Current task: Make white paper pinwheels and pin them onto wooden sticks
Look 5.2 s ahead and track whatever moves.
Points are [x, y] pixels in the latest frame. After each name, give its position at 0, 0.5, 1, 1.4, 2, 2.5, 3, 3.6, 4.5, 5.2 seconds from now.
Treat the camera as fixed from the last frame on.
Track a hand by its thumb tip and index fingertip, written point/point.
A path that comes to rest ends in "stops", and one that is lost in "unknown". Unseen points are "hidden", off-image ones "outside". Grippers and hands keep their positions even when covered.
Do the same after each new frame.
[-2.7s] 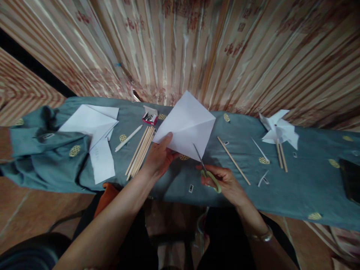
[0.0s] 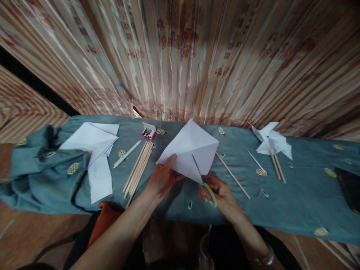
white paper square with diagonal creases: [190, 149] [190, 151] [188, 150] [179, 149] [200, 162] [191, 154] [177, 136] [183, 140] stops
green-handled scissors: [204, 185] [204, 185] [201, 187] [234, 178] [228, 170] [215, 166] [201, 187] [194, 191] stops
left hand: [179, 156]/[178, 154] [178, 157]/[179, 154] [176, 154]/[175, 151] [168, 150]/[165, 147] [176, 155]/[185, 160] [197, 170]/[192, 161] [181, 150]/[173, 144] [186, 154]/[180, 149] [186, 153]/[178, 148] [186, 155]/[180, 150]
right hand: [199, 193]/[196, 176] [199, 192]/[196, 177] [196, 197]/[192, 179] [226, 186]/[220, 177] [214, 176]/[215, 169] [200, 170]/[204, 163] [197, 195]/[190, 186] [188, 201]/[184, 194] [185, 202]/[185, 194] [185, 200]/[184, 191]

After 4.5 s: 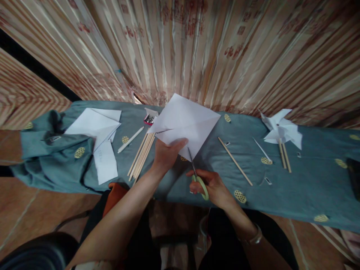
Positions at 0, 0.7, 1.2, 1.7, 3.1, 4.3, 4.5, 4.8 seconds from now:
white paper square with diagonal creases: [184, 125] [186, 127] [186, 127] [189, 129] [192, 133] [193, 137] stops
green-handled scissors: [195, 175] [196, 174] [197, 173] [198, 172] [201, 172] stops
left hand: [188, 139]/[180, 134] [189, 141]/[183, 136] [188, 143]/[184, 139] [190, 145]/[185, 140] [193, 150]/[188, 145] [196, 153]/[190, 149] stops
right hand: [187, 186]/[187, 178] [187, 184]/[186, 176] [188, 182]/[188, 175] [188, 181]/[188, 174] [190, 180]/[190, 173] [191, 179]/[192, 176] stops

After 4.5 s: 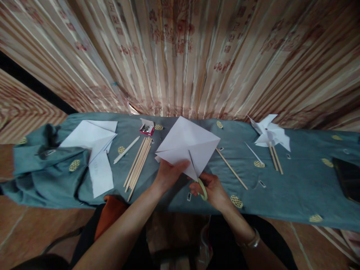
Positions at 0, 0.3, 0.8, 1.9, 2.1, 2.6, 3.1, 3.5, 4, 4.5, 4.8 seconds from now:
white paper square with diagonal creases: [187, 146] [186, 145] [172, 136] [203, 149] [192, 145] [176, 132] [184, 133] [184, 134] [184, 134] [183, 133] [186, 137]
green-handled scissors: [199, 179] [198, 179] [209, 186] [232, 157] [225, 155] [206, 180] [204, 184] stops
left hand: [190, 161]/[185, 155] [189, 162]/[184, 157] [176, 153]/[169, 143] [186, 162]/[188, 159] [197, 164]/[191, 154] [181, 148]/[173, 136] [187, 150]/[180, 136] [187, 151]/[181, 138] [187, 151]/[180, 138] [185, 151]/[174, 134] [187, 153]/[180, 139]
right hand: [187, 186]/[188, 184] [187, 185]/[187, 182] [206, 196]/[203, 192] [216, 158]/[216, 153] [209, 157]/[209, 151] [203, 185]/[194, 181] [199, 193]/[193, 188] [199, 193]/[193, 187] [198, 194]/[193, 186] stops

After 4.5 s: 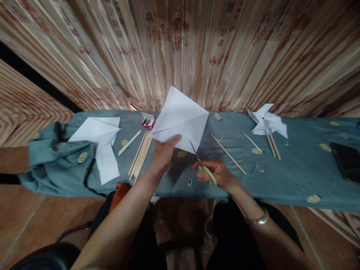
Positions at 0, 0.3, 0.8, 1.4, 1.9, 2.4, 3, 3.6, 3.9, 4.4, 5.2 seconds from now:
white paper square with diagonal creases: [180, 120] [183, 123] [183, 123] [184, 125] [185, 127] [184, 127] [187, 129] [187, 130] [186, 131] [187, 132] [187, 137]
left hand: [183, 135]/[173, 122] [184, 137]/[178, 127] [185, 138]/[179, 128] [185, 139]/[179, 130] [187, 141]/[180, 131] [186, 141]/[179, 132] [189, 144]/[182, 131] [190, 145]/[182, 132] stops
right hand: [194, 176]/[193, 169] [194, 175]/[192, 170] [193, 176]/[192, 169] [192, 172]/[190, 167] [192, 172]/[190, 167] [190, 173]/[190, 167] stops

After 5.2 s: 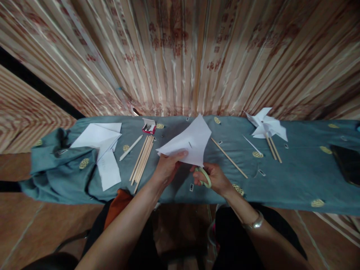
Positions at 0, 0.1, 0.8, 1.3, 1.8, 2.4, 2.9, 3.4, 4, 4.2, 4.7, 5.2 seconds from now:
white paper square with diagonal creases: [188, 142] [189, 143] [185, 144] [189, 149] [186, 141] [173, 127] [176, 127] [178, 128] [177, 128] [176, 128] [176, 128] [179, 130]
green-handled scissors: [200, 168] [201, 168] [234, 145] [214, 151] [214, 143] [204, 159] [193, 173] stops
left hand: [190, 152]/[184, 140] [188, 150]/[184, 140] [183, 149]/[184, 143] [181, 152]/[185, 149] [187, 147]/[186, 142] [179, 141]/[173, 136] [181, 140]/[175, 134] stops
right hand: [190, 176]/[193, 174] [191, 176]/[192, 175] [225, 147]/[223, 144] [204, 158]/[205, 153] [201, 145]/[205, 145] [197, 161]/[192, 160] [187, 180]/[184, 178] [188, 177]/[185, 176] [186, 178]/[185, 176] [185, 178]/[185, 176] stops

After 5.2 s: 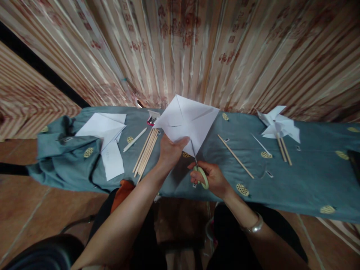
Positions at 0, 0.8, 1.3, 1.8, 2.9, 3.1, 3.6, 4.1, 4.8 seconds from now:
white paper square with diagonal creases: [186, 124] [185, 123] [188, 125] [191, 129] [193, 130] [193, 131] [193, 131] [193, 132] [183, 126]
green-handled scissors: [197, 167] [197, 166] [199, 166] [200, 165] [202, 164] [201, 163] [201, 163] [202, 162] [215, 172]
left hand: [188, 137]/[182, 130] [187, 137]/[183, 131] [190, 139]/[185, 134] [192, 142]/[187, 136] [194, 144]/[190, 141] [194, 145]/[190, 142] [194, 146]/[190, 141] [194, 146]/[191, 143] [189, 138]/[182, 132]
right hand: [187, 174]/[189, 170] [187, 173]/[189, 170] [189, 172]/[190, 169] [190, 170]/[191, 169] [191, 169]/[194, 168] [191, 168]/[193, 168] [191, 168]/[194, 166] [191, 167]/[194, 167] [210, 179]/[212, 171]

